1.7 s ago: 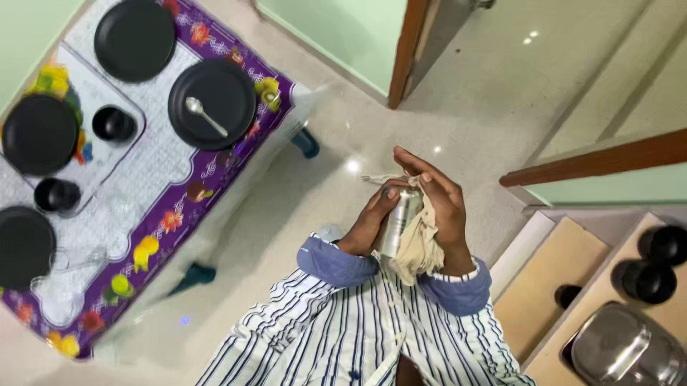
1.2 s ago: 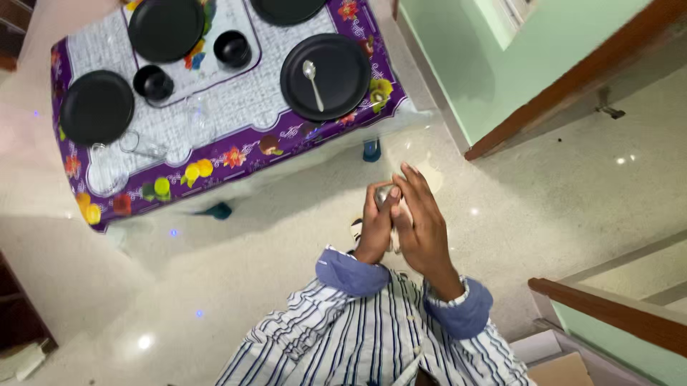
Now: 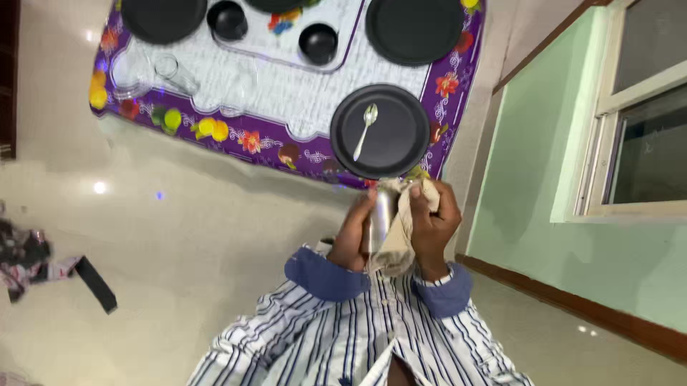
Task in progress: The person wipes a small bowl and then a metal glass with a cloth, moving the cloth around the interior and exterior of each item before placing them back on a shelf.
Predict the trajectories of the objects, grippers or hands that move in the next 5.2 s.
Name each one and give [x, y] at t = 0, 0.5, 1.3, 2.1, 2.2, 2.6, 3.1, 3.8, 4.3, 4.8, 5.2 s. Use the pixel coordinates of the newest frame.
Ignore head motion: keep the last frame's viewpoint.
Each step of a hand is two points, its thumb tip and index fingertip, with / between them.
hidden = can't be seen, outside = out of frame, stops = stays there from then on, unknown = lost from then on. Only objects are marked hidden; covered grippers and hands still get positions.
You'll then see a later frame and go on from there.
stainless steel tumbler: [380, 220] [393, 222] [399, 204] [414, 222] [417, 225] [411, 220] [401, 206] [373, 195] [374, 204] [381, 193] [405, 199]
beige wiping cloth: [401, 231] [417, 220] [437, 185] [421, 270] [418, 271] [460, 223] [432, 205] [418, 236] [529, 194] [416, 197] [426, 217]
left hand: [377, 195]/[392, 192] [369, 184]/[390, 169] [401, 205]/[366, 189] [397, 218]/[402, 185] [408, 217]/[408, 183] [404, 210]/[399, 193] [396, 190]/[389, 176] [348, 178]/[349, 167] [342, 187]/[352, 180] [357, 187]/[379, 182] [392, 180]/[379, 171]
right hand: [411, 187]/[413, 181] [407, 193]/[382, 186] [437, 167]/[426, 155] [425, 261]/[411, 221] [423, 271]/[412, 222] [426, 256]/[408, 227] [419, 243]/[404, 229] [460, 249]/[422, 228] [551, 182]/[519, 158] [414, 251]/[421, 213] [399, 258]/[422, 250]

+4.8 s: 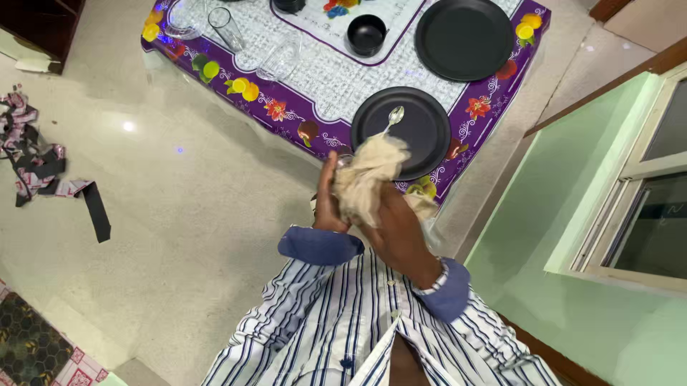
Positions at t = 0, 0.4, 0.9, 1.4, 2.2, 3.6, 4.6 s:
stainless steel tumbler: [346, 172] [363, 180] [376, 187] [369, 217] [363, 210] hidden [382, 172]
beige wiping cloth: [370, 177] [385, 211] [377, 232] [377, 269] [360, 258] [386, 192] [380, 224]
left hand: [324, 159]/[347, 162] [355, 157]/[348, 148] [372, 171]/[373, 146] [332, 217]/[359, 146] [330, 191]/[361, 139] [393, 191]/[364, 152] [392, 207]/[373, 167]
right hand: [354, 227]/[371, 194] [346, 240]/[373, 242] [363, 238]/[357, 203] [367, 229]/[359, 198] [355, 251]/[348, 222] [382, 221]/[368, 197] [369, 232]/[360, 218]

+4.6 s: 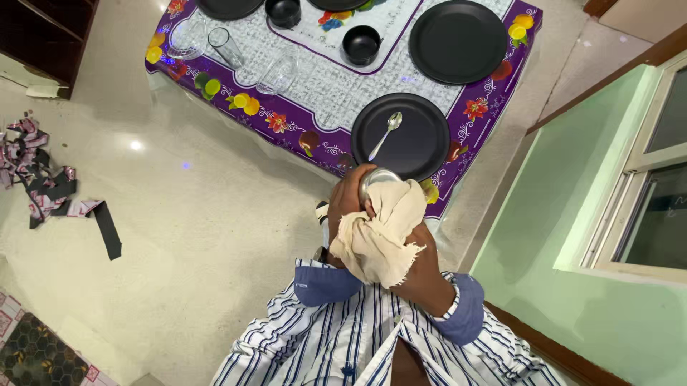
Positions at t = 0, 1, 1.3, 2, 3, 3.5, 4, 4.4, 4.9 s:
stainless steel tumbler: [379, 182] [395, 215] [400, 225] [398, 240] [376, 261] [366, 270] [393, 231] [387, 215] [412, 220]
beige wiping cloth: [381, 234] [381, 178] [396, 193] [389, 192] [395, 222] [398, 248] [427, 231] [430, 202] [463, 223]
left hand: [391, 215]/[370, 178] [396, 223]/[385, 189] [405, 236]/[395, 192] [403, 246]/[392, 220] [361, 201]/[381, 193] [384, 242]/[400, 231] [384, 216]/[390, 208] [376, 191]/[387, 189] [423, 256]/[397, 184]
right hand: [371, 242]/[360, 228] [385, 198]/[386, 174] [391, 174]/[376, 173] [381, 190]/[370, 184] [385, 221]/[377, 192] [384, 266]/[386, 215] [430, 213]/[438, 197] [409, 214]/[412, 183] [476, 189]/[460, 178]

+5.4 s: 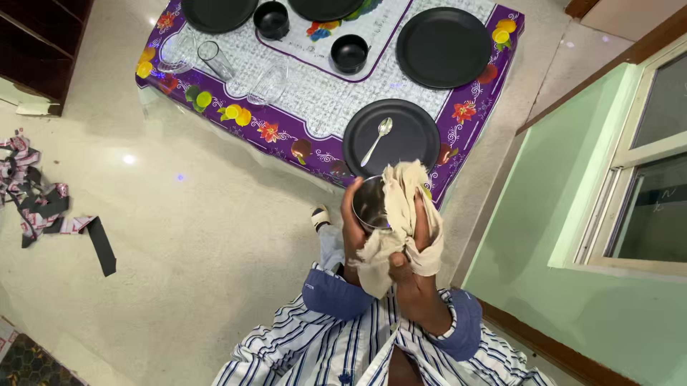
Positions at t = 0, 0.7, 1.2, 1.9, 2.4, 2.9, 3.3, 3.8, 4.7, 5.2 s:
stainless steel tumbler: [374, 204] [363, 218] [376, 218] [402, 219] [369, 208] [425, 264] [404, 230] [394, 238] [413, 261] [340, 180]
beige wiping cloth: [404, 223] [434, 216] [401, 200] [431, 214] [407, 214] [414, 187] [410, 187] [407, 194] [380, 206] [383, 213]
left hand: [407, 234]/[361, 186] [326, 202]/[382, 174] [372, 244]/[358, 190] [390, 254]/[382, 183] [363, 224]/[353, 174] [418, 264]/[424, 224] [426, 269]/[411, 245] [376, 215]/[375, 227] [400, 229]/[382, 248] [332, 165]/[334, 190]
right hand: [398, 252]/[420, 197] [441, 187]/[422, 187] [397, 208]/[394, 183] [424, 206]/[404, 186] [372, 241]/[399, 183] [423, 206]/[401, 188] [417, 204]/[395, 188] [379, 219]/[374, 200] [396, 239]/[371, 236] [354, 245]/[353, 220]

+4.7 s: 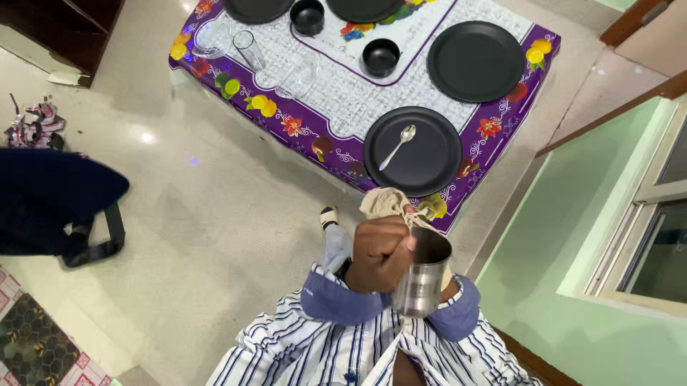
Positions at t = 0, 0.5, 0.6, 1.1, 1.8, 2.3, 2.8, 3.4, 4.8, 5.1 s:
stainless steel tumbler: [422, 271] [360, 178] [372, 185] [392, 237] [346, 191] [372, 224] [388, 223] [388, 242] [384, 240] [372, 229]
beige wiping cloth: [395, 209] [397, 217] [399, 212] [421, 245] [391, 218] [408, 215] [430, 225] [437, 222] [433, 211] [399, 222]
left hand: [414, 238]/[392, 253] [355, 162]/[352, 187] [363, 175]/[360, 200] [385, 215]/[358, 228] [322, 183]/[338, 186] [380, 224]/[385, 232] [380, 217]/[387, 225] [389, 229]/[383, 244] [386, 217]/[379, 239] [369, 203]/[351, 230]
right hand: [406, 245]/[381, 238] [362, 244]/[366, 219] [364, 242]/[367, 215] [411, 212]/[395, 203] [372, 236]/[391, 199] [418, 207]/[395, 194] [421, 251]/[415, 201] [444, 209]/[445, 195] [435, 204]/[422, 191] [394, 226]/[383, 204]

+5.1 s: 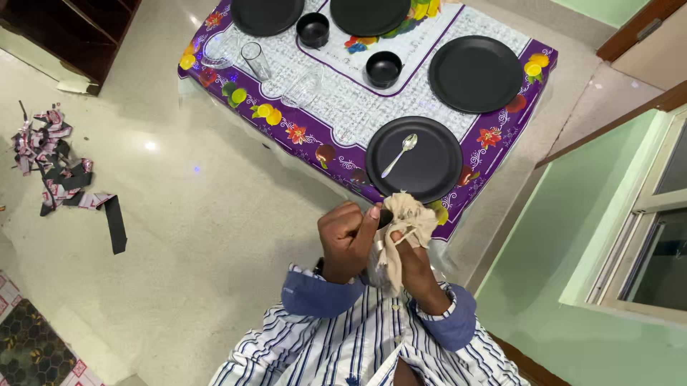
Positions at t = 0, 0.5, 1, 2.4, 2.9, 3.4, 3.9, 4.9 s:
stainless steel tumbler: [379, 236] [402, 225] [374, 219] [359, 237] [337, 242] [313, 248] [308, 249] [312, 267]
beige wiping cloth: [404, 232] [456, 222] [457, 205] [436, 205] [348, 249] [377, 248] [348, 230] [345, 266]
left hand: [375, 211]/[358, 237] [412, 245]/[400, 197] [397, 247]/[371, 194] [372, 257]/[349, 214] [339, 269]/[330, 226] [299, 249]/[285, 220] [279, 247]/[282, 239] [292, 255]/[293, 247]
right hand: [398, 235]/[387, 214] [442, 225]/[443, 211] [439, 219]/[438, 204] [434, 213]/[434, 190] [345, 275]/[337, 263] [377, 222]/[359, 218] [342, 249]/[338, 243] [322, 311]/[319, 285]

